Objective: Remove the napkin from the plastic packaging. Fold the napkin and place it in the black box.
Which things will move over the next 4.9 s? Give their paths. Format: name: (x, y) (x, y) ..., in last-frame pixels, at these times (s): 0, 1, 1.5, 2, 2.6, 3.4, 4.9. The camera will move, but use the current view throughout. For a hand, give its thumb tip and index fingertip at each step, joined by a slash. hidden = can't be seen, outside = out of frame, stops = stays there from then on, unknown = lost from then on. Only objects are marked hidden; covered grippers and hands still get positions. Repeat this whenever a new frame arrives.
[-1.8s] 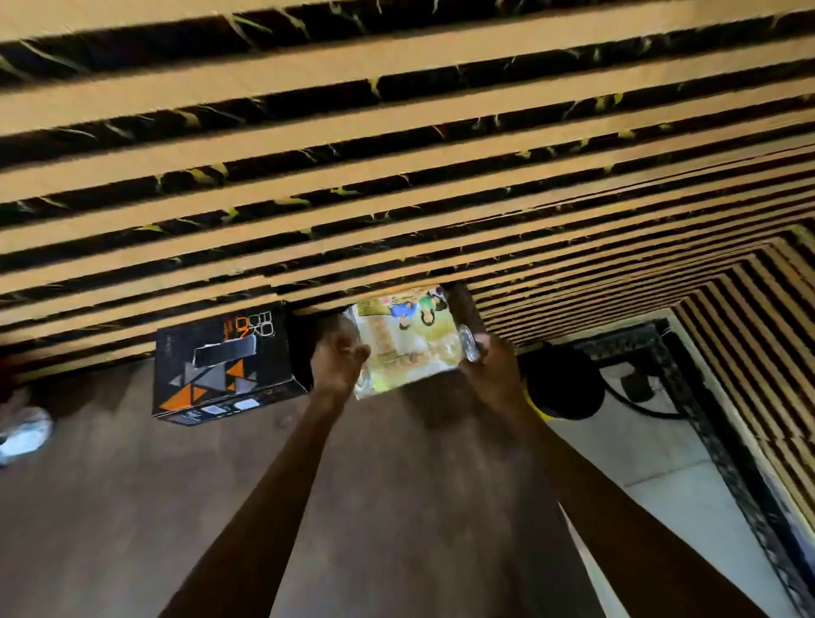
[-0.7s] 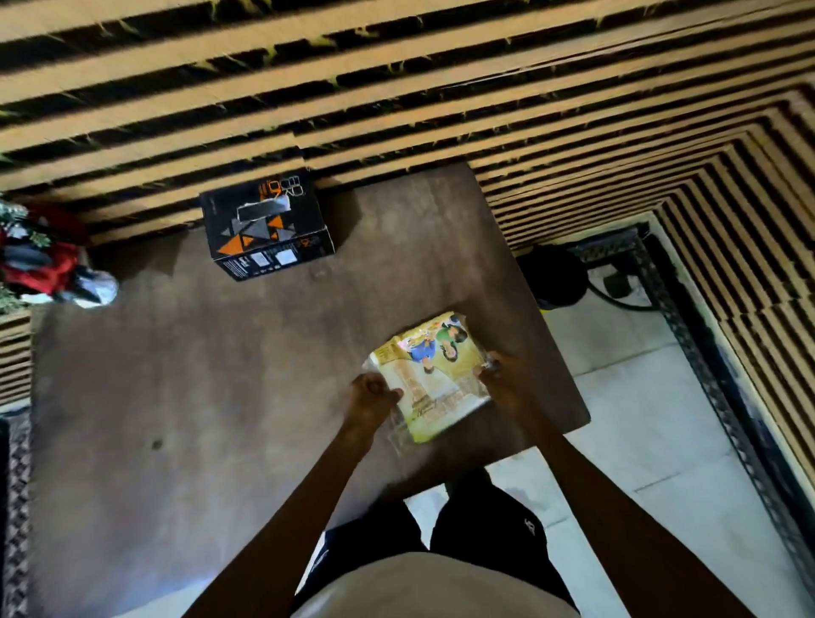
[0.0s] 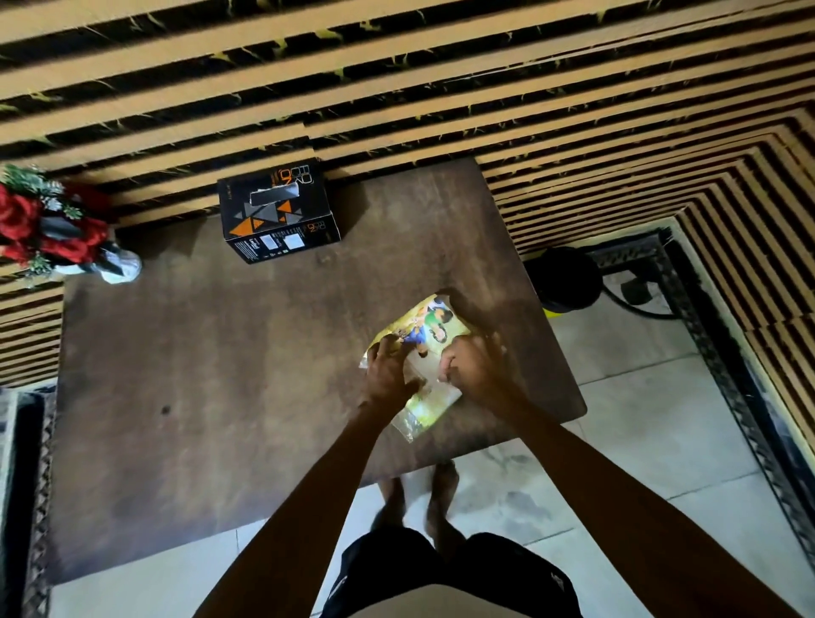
clear and yellow plastic packaging: (420, 361) (439, 352) (436, 353) (429, 349) (424, 309) (447, 302) (452, 310)
white napkins with orange border: (423, 370) (440, 363) (433, 355) (443, 346) (485, 355) (463, 390) (463, 390)
black box with orange triangles: (278, 210) (278, 210) (278, 210) (278, 210) (278, 210) (278, 210) (297, 376)
left hand: (422, 384)/(413, 344) (469, 404)/(469, 407) (393, 346)/(391, 340) (368, 344)/(374, 342) (381, 332)/(383, 328) (348, 318)/(349, 313) (252, 425)/(235, 402)
right hand: (439, 367)/(449, 381) (474, 391)/(471, 385) unknown

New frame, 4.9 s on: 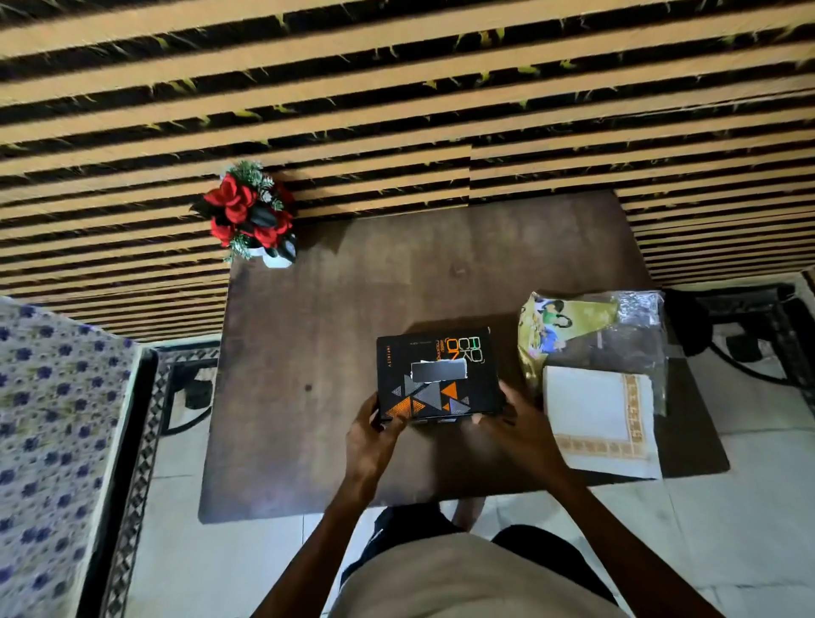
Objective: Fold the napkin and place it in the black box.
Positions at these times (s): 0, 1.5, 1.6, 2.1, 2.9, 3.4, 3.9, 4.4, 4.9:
white napkins with orange border: (600, 419) (600, 419) (600, 419) (600, 419) (595, 420) (593, 417) (585, 413) (548, 362) (503, 387)
black box with orange triangles: (437, 376) (435, 378) (435, 377) (420, 383) (394, 381) stops
left hand: (407, 414)/(387, 390) (463, 422)/(457, 347) (462, 420)/(459, 347) (487, 382)/(485, 362) (479, 432)/(468, 345) (475, 433)/(464, 339) (474, 433)/(463, 343) (479, 429)/(471, 329) (469, 431)/(463, 333)
right hand: (476, 419)/(497, 381) (502, 370)/(506, 352) (518, 380)/(519, 363) (511, 377)/(517, 357) (607, 425)/(646, 430) (623, 426)/(615, 422) (609, 425)/(597, 418) (579, 376)/(572, 358) (528, 386)/(521, 374)

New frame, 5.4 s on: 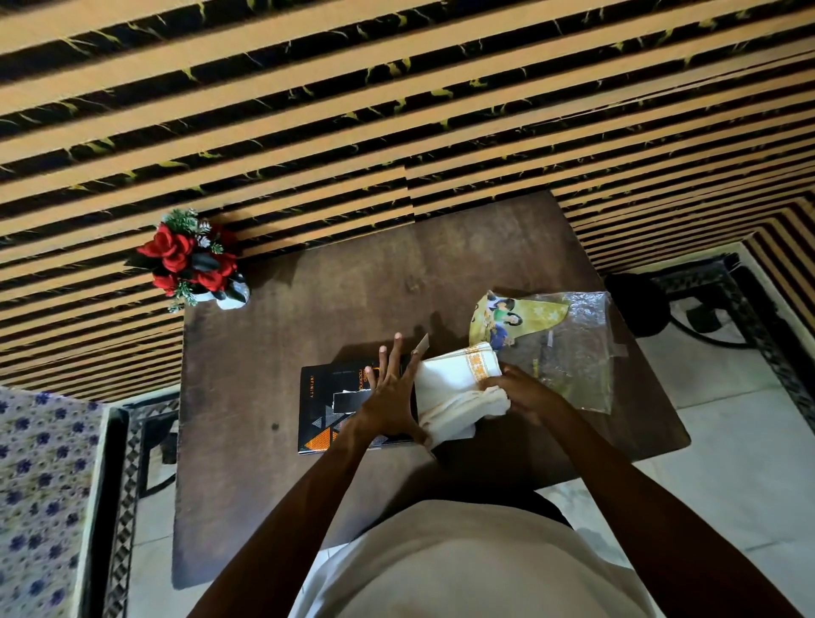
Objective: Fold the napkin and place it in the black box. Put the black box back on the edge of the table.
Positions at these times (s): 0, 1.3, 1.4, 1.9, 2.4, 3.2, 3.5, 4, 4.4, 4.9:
white napkins with orange border: (457, 392) (451, 408) (451, 406) (446, 401) (423, 400) hidden hidden hidden hidden hidden
black box with orange triangles: (357, 405) (356, 407) (356, 407) (357, 405) (357, 403) (363, 404) (359, 402) (365, 398) (359, 384) (354, 261)
left hand: (435, 440)/(419, 347) (429, 436)/(417, 351) (430, 436)/(418, 351) (409, 423)/(410, 362) (365, 451)/(362, 359) (433, 440)/(433, 353) (426, 423)/(426, 350) (340, 391)/(300, 359) (326, 392)/(313, 375) (323, 267)/(313, 249)
right hand: (480, 384)/(471, 374) (453, 411)/(450, 385) (458, 411)/(451, 386) (452, 404)/(454, 387) (422, 411)/(425, 397) (458, 406)/(471, 398) (442, 400)/(449, 394) (413, 379)/(427, 365) (397, 376)/(409, 355) (389, 267)/(401, 250)

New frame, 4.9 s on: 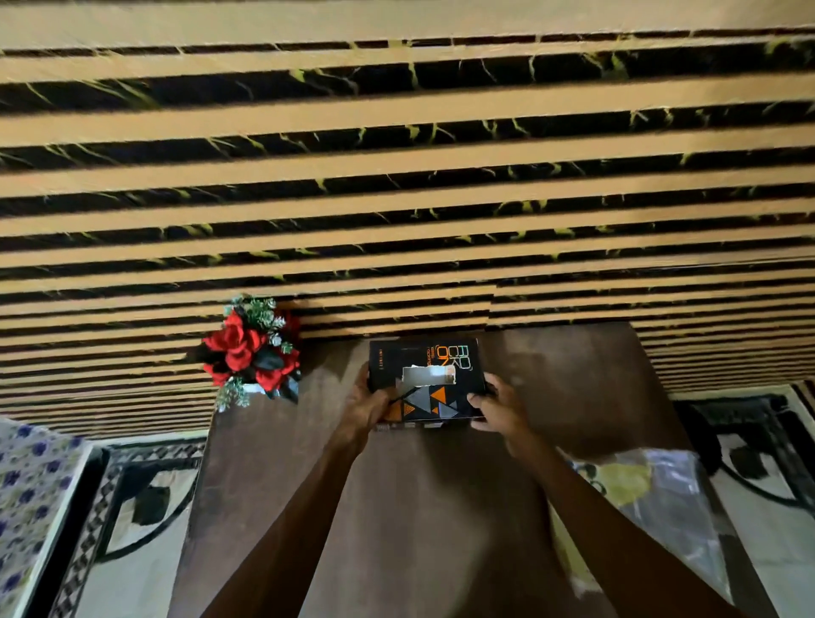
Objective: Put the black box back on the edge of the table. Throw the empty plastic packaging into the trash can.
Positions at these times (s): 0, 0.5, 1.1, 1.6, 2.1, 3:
clear and yellow plastic packaging: (643, 516) (643, 516) (642, 530) (664, 519) (752, 529) (677, 447)
black box with orange triangles: (427, 380) (426, 354) (431, 359) (431, 359) (431, 359) hidden
left hand: (400, 392)/(390, 365) (396, 369)/(387, 339) (545, 492)/(529, 462) (654, 572)/(650, 526) outside/(784, 487) (682, 438)/(679, 433)
right hand: (470, 400)/(481, 377) (466, 361)/(477, 344) (610, 519)/(622, 500) (700, 540)/(700, 502) outside (694, 444)/(705, 443)

